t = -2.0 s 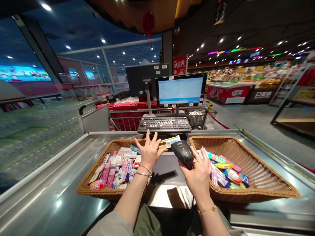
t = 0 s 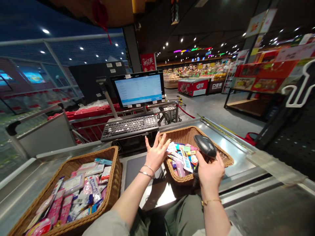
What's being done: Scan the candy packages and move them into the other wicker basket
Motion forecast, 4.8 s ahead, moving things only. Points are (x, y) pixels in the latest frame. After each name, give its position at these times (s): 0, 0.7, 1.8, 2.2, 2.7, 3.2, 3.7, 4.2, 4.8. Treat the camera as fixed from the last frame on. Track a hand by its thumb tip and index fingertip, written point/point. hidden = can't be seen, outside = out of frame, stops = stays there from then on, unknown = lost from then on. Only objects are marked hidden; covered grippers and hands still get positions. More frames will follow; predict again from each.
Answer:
black handheld barcode scanner: hidden (188, 146) (131, 158) (122, 162) (114, 167) (111, 168) (112, 167) (112, 167) (114, 165)
small pale purple candy box: (74, 184) (74, 184) (74, 184) (74, 184) (74, 184) (74, 184) (74, 184) (83, 183) (86, 181)
left hand: (170, 151)/(171, 140) (157, 155)/(154, 142) (108, 172)/(104, 159) (92, 178)/(89, 166) (76, 191)/(70, 177) (74, 195)/(73, 178) (78, 190)/(76, 176) (88, 188)/(86, 174) (87, 192)/(86, 174)

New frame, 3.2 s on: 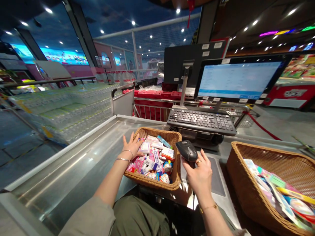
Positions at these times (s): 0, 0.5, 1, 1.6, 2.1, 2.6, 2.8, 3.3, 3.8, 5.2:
black handheld barcode scanner: (187, 151) (187, 151) (188, 151) (190, 151) (195, 151) (200, 153) (202, 153) (207, 154) (211, 156) (229, 159)
small pale purple candy box: (145, 147) (145, 147) (152, 149) (154, 148) (164, 143) (173, 140) (176, 139) (182, 136) (191, 135) (206, 135)
left hand: (144, 154)/(144, 141) (146, 152)/(145, 140) (153, 155)/(152, 143) (152, 157)/(152, 143) (162, 149)/(161, 138) (168, 146)/(170, 133) (169, 144)/(172, 132) (176, 143)/(178, 128) (186, 142)/(185, 128) (200, 142)/(199, 127)
right hand: (184, 159)/(186, 156) (184, 158)/(186, 155) (185, 158)/(187, 155) (186, 159)/(189, 155) (192, 159)/(194, 156) (198, 161)/(200, 158) (200, 161)/(201, 158) (204, 163)/(207, 158) (210, 165)/(212, 160) (227, 169)/(230, 163)

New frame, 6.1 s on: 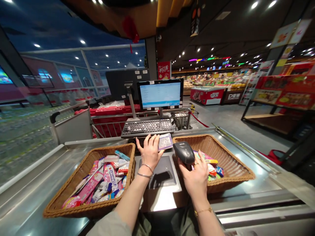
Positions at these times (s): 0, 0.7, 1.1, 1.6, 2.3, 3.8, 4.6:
black handheld barcode scanner: (184, 153) (204, 153) (217, 154) (210, 153) (200, 152) (140, 157) (140, 157)
small pale purple candy box: (165, 142) (178, 144) (183, 145) (195, 152) stops
left hand: (163, 148)/(160, 135) (175, 150)/(175, 137) (178, 150)/(182, 138) (186, 147)/(186, 135) (165, 149)/(164, 138) (106, 175)/(107, 166) (108, 174)/(105, 174)
right hand: (181, 161)/(186, 154) (200, 160)/(205, 157) (210, 159)/(218, 158) unknown

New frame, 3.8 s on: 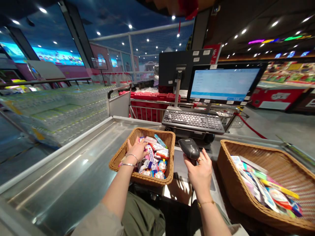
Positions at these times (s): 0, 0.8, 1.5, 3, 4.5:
long flat pink candy package: hidden (139, 160) (148, 155) (153, 148) (171, 140)
left hand: (149, 152)/(149, 144) (150, 152)/(147, 151) (144, 145)/(143, 140) (151, 153)/(149, 142) (166, 146)/(165, 134)

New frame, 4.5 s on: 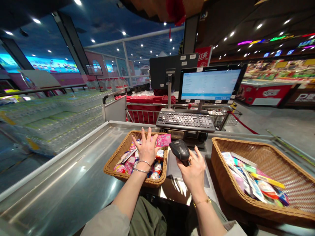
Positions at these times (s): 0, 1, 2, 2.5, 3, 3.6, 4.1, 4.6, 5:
black handheld barcode scanner: (180, 151) (182, 150) (208, 151) (230, 154) (261, 161) (308, 175) (307, 176) (274, 165) (247, 157)
long flat pink candy package: (162, 140) (163, 140) (184, 140) (199, 143) (216, 148) (239, 160) (247, 174) stops
left hand: (160, 147)/(158, 135) (161, 147)/(159, 135) (182, 147)/(179, 133) (197, 149)/(195, 135) (213, 154)/(211, 138) (231, 160)/(239, 148) (237, 161)/(241, 146) (225, 156)/(223, 139) (208, 152)/(206, 137)
right hand: (179, 158)/(180, 155) (181, 158)/(183, 154) (206, 160)/(210, 152) (224, 162)/(231, 158) (250, 167)/(263, 165) (289, 176)/(303, 181) (289, 177)/(302, 181) (262, 170)/(279, 170) (238, 163)/(250, 160)

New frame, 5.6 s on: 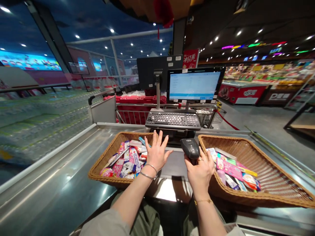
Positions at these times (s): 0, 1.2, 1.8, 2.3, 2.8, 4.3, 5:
black handheld barcode scanner: (190, 148) (169, 147) (168, 146) (168, 147) (168, 147) (168, 148) (176, 148)
white candy packet: (136, 144) (136, 144) (136, 144) (136, 144) (135, 149) (137, 145) (154, 139)
left hand: (172, 150)/(169, 136) (140, 151)/(136, 142) (131, 148)/(133, 140) (133, 143)/(135, 145) (129, 151)/(130, 152) (136, 151)/(133, 141) (154, 146)/(148, 135)
right hand: (188, 156)/(193, 150) (167, 154)/(170, 151) (167, 153)/(169, 151) (167, 153)/(169, 151) (166, 154)/(168, 153) (167, 155)/(169, 153) (174, 155)/(177, 152)

